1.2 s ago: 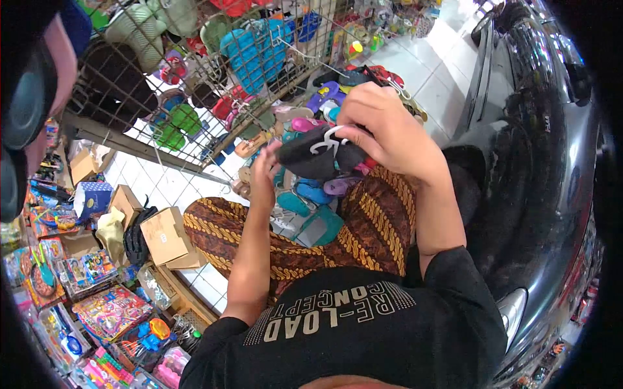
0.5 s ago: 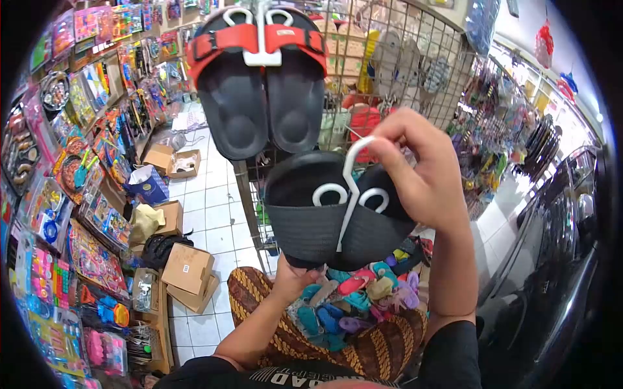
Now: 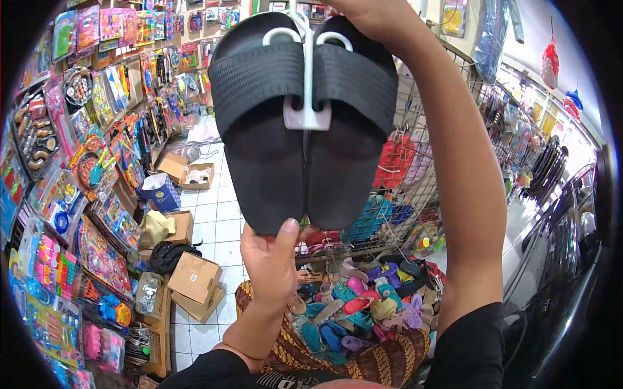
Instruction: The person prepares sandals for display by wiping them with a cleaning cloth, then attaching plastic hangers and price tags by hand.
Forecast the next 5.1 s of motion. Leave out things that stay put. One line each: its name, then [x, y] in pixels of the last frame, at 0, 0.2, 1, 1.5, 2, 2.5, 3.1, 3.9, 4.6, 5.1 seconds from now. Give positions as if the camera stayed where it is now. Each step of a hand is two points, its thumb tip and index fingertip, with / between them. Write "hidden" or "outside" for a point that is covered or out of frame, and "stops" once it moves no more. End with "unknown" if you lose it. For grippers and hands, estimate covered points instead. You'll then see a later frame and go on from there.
pair of black slide sandals: [305, 124] [290, 97] [381, 276] [372, 297] [357, 292] [353, 290] [355, 289] [356, 293] stops
white plastic sandal hanger: [308, 70] [293, 39] [391, 251] [380, 286] [362, 300] [369, 304] [359, 298] [361, 293] [357, 295] [356, 293]
left hand: [288, 222]/[273, 196] [281, 196]/[269, 174] unknown
right hand: outside/[323, 3] outside [402, 209]/[399, 208] [390, 254]/[390, 250] [381, 279]/[382, 275] [392, 297]/[383, 289] [374, 277]/[381, 275] stops

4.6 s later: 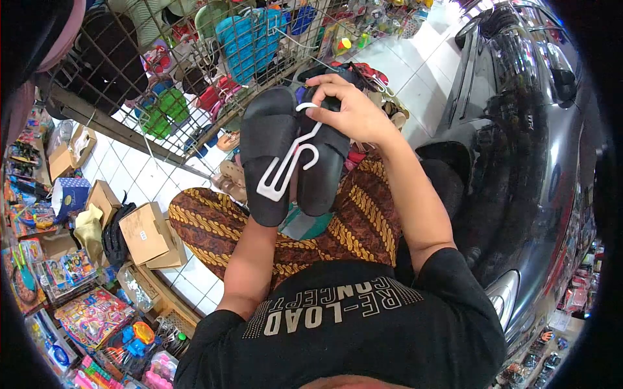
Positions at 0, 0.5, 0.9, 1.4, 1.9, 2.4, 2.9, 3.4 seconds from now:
pair of black slide sandals: [292, 154] [290, 152] [294, 152] [299, 153] [311, 143] [391, 52] hidden hidden
white plastic sandal hanger: [291, 158] [288, 155] [295, 153] [302, 140] [327, 121] [400, 36] hidden hidden
right hand: [310, 112]/[318, 108] [307, 115]/[315, 105] [307, 108]/[312, 99] [312, 91]/[320, 85] [340, 100]/[348, 89] [407, 2]/outside unknown

